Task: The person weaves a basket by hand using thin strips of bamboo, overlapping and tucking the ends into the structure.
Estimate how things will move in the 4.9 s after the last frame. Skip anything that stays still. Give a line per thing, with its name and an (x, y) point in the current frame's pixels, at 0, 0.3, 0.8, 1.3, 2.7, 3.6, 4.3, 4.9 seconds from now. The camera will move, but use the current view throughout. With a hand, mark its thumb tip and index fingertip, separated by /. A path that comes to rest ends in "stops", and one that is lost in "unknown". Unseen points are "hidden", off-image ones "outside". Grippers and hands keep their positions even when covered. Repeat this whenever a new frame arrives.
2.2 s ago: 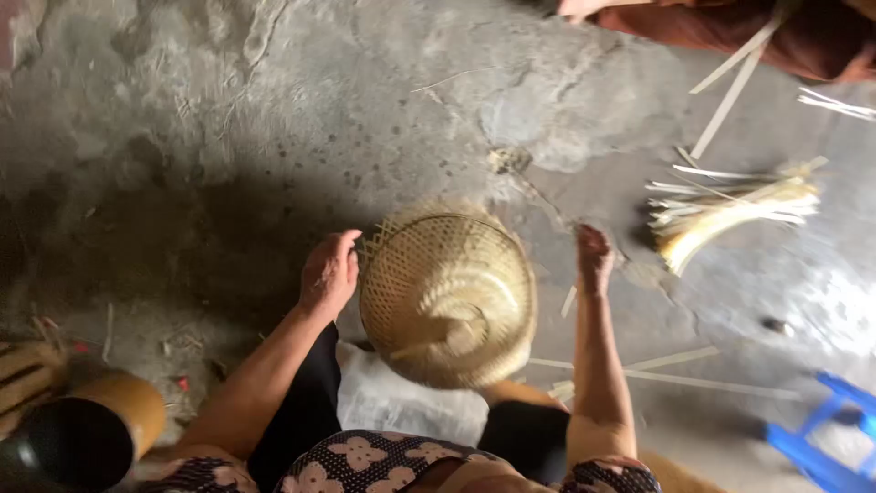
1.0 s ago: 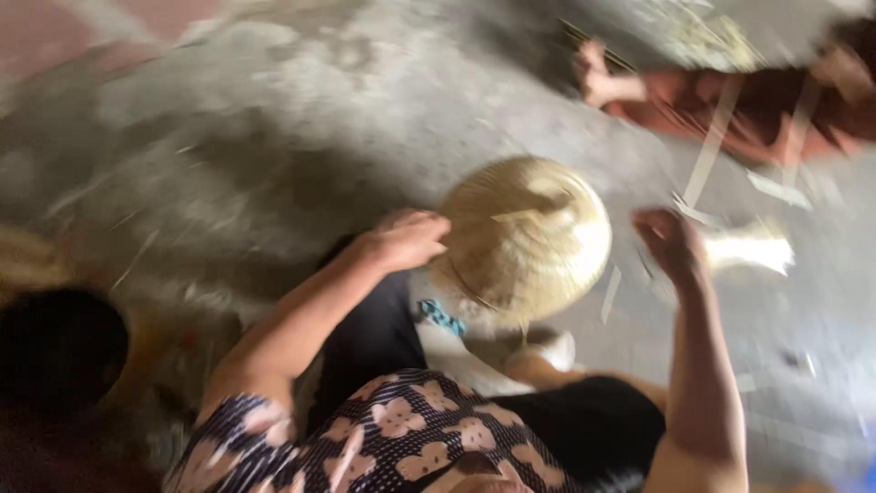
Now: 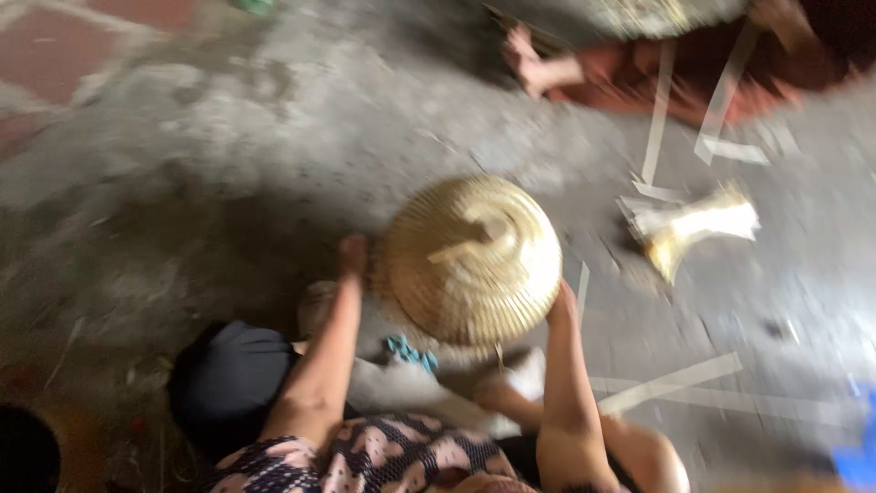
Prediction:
pale woven bamboo basket on a wooden mold: (468, 262) (482, 271) (474, 278) (478, 271) (471, 289) (470, 279) (476, 220) (451, 226)
left hand: (361, 234)/(364, 244) (387, 243)/(406, 250) (371, 240)/(390, 239) (377, 236)/(397, 237) (423, 206)/(429, 208) (439, 195)/(436, 205) (384, 223)/(392, 222) (373, 223)/(394, 226)
right hand: (537, 279)/(533, 266) (534, 285)/(533, 264) (553, 283)/(545, 275) (561, 281)/(549, 270) (568, 282)/(542, 267) (560, 266)/(541, 268) (543, 234)/(557, 223) (539, 245)/(532, 238)

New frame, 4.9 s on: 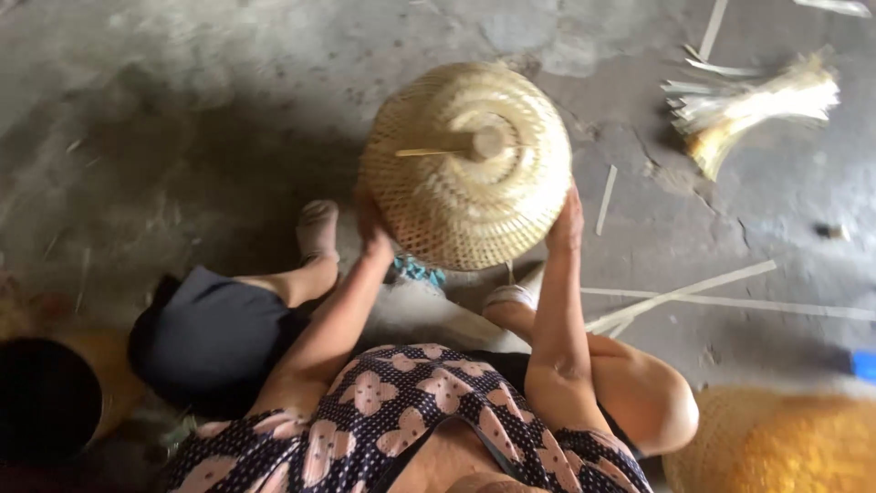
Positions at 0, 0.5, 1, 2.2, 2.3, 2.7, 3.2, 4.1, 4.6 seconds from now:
pale woven bamboo basket on a wooden mold: (465, 167) (473, 162) (479, 174) (463, 195) (459, 187) (483, 163) (487, 165) (442, 245) (429, 243)
left hand: (373, 171)/(398, 171) (361, 180)/(385, 165) (367, 186)/(393, 173) (356, 143)/(378, 148) (359, 144)/(385, 149) (327, 118)/(358, 107) (215, 147)/(247, 75) (213, 260)/(181, 158) (242, 216)/(206, 166)
right hand: (570, 184)/(560, 173) (561, 178)/(558, 170) (571, 177)/(561, 161) (560, 178)/(538, 171) (557, 177)/(537, 172) (571, 180)/(558, 171) (621, 215)/(600, 188) (577, 306)/(596, 217) (630, 229)/(635, 185)

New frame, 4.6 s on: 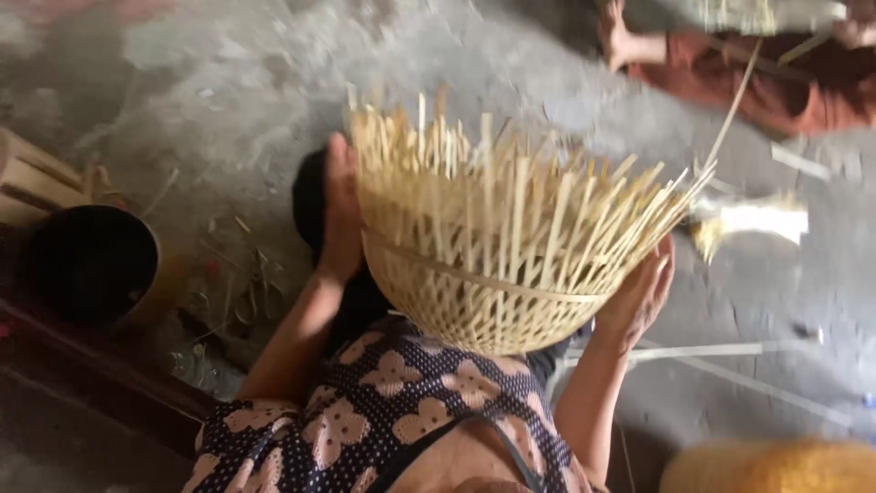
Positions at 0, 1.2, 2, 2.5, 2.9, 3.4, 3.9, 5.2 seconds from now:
left hand: (368, 169)/(345, 136) (395, 207)/(397, 197) (466, 236)/(461, 227) (473, 226)/(466, 219) (481, 229)/(486, 197) (487, 237)/(489, 232) (499, 243)/(504, 216) (518, 247)/(522, 232)
right hand: (662, 251)/(664, 230) (549, 454)/(570, 475) (499, 238)/(522, 220) (497, 244)/(513, 233) (491, 250)/(493, 238) (509, 262)/(513, 252) (531, 250)/(536, 247) (541, 238)/(550, 233)

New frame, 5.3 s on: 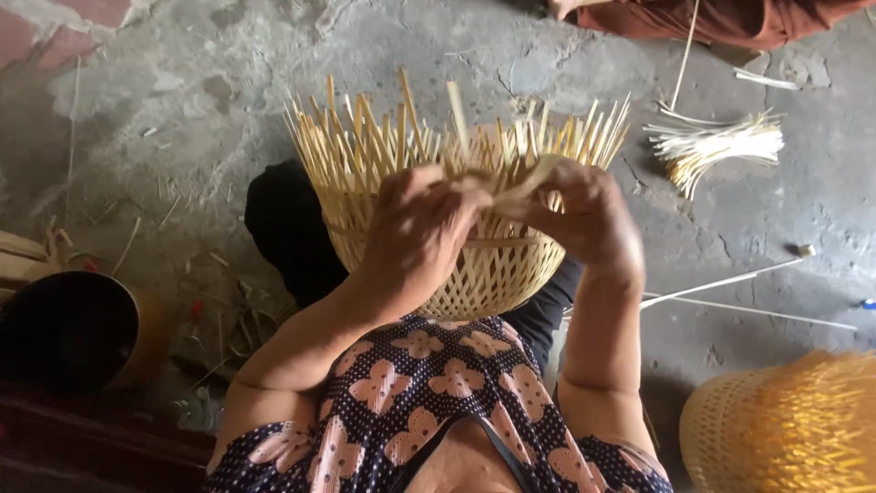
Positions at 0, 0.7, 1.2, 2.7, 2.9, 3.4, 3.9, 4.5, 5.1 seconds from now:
pale woven bamboo basket on a wooden mold: (454, 210) (463, 216) (462, 212) (454, 217) (454, 215) (454, 218) (450, 219) (426, 214) (436, 221)
left hand: (483, 210)/(484, 203) (493, 222)/(502, 177) (498, 224)/(492, 229) (495, 232)/(511, 202) (514, 237)/(516, 230) (514, 234)/(532, 192) (509, 219)/(535, 202) (360, 159)/(294, 112) (304, 173)/(256, 137)
right hand: (505, 202)/(509, 184) (535, 233)/(547, 218) (507, 212)/(509, 186) (538, 236)/(541, 237) (518, 211)/(529, 190) (544, 229)/(547, 219) (550, 229)/(557, 222) (589, 200)/(594, 180) (597, 222)/(603, 186)

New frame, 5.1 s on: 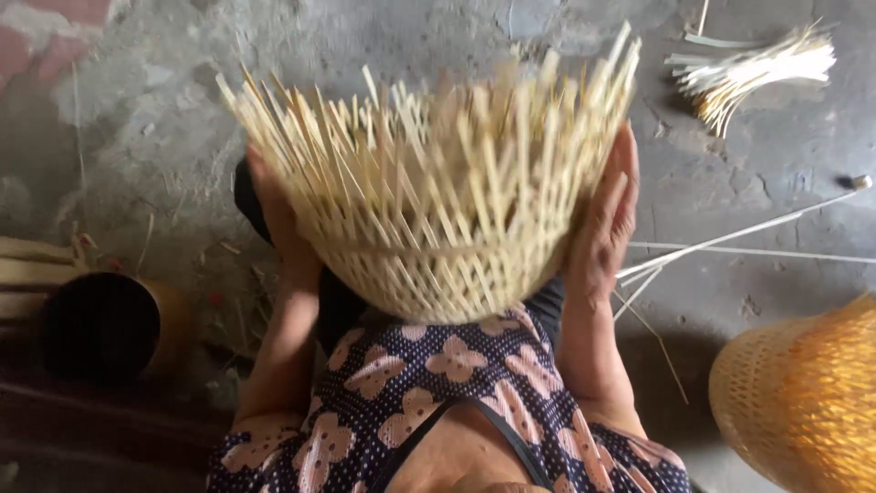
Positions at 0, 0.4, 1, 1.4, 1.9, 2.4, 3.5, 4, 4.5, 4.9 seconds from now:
pale woven bamboo basket on a wooden mold: (433, 199) (433, 197) (424, 208) (434, 205) (435, 202) (479, 192) (434, 193) stops
left hand: (291, 165)/(241, 133) (304, 191)/(281, 165) (457, 213)/(466, 161) (480, 199)/(481, 204) (498, 210)/(502, 208) (472, 193)/(464, 187) (498, 201)/(504, 136) (506, 190)/(512, 170) (501, 191)/(514, 165) (489, 193)/(505, 160)
right hand: (613, 179)/(621, 133) (592, 174)/(598, 163) (490, 224)/(492, 211) (501, 191)/(504, 186) (501, 200)/(501, 187) (504, 190)/(518, 127) (566, 180)/(582, 172) (546, 265)/(558, 238) (533, 270)/(540, 233) (525, 273)/(531, 241)

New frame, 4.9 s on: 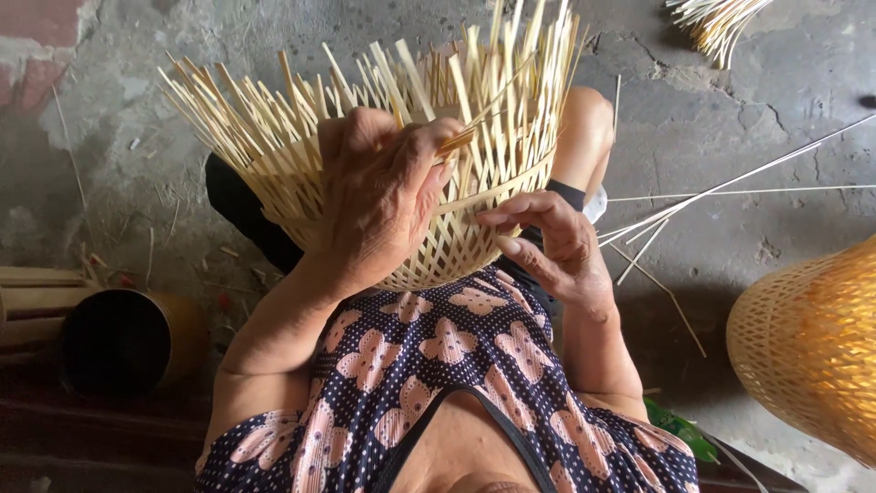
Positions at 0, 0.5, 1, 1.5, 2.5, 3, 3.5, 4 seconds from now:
pale woven bamboo basket on a wooden mold: (389, 167) (397, 159) (392, 167) (379, 172) (390, 171) (391, 174) (391, 179) (391, 185)
left hand: (451, 163)/(457, 125) (455, 154)/(460, 120) (450, 144)/(445, 127) (464, 137)/(470, 148) (472, 134)/(466, 133) (462, 141)/(493, 129) (453, 137)/(467, 91) (454, 143)/(462, 60)
right hand: (507, 243)/(508, 208) (495, 140)/(499, 90) (482, 165)/(484, 142) (481, 145)/(491, 136) (513, 136)/(529, 140) (494, 159)/(513, 154) (488, 117)/(508, 132) (467, 138)/(491, 132)

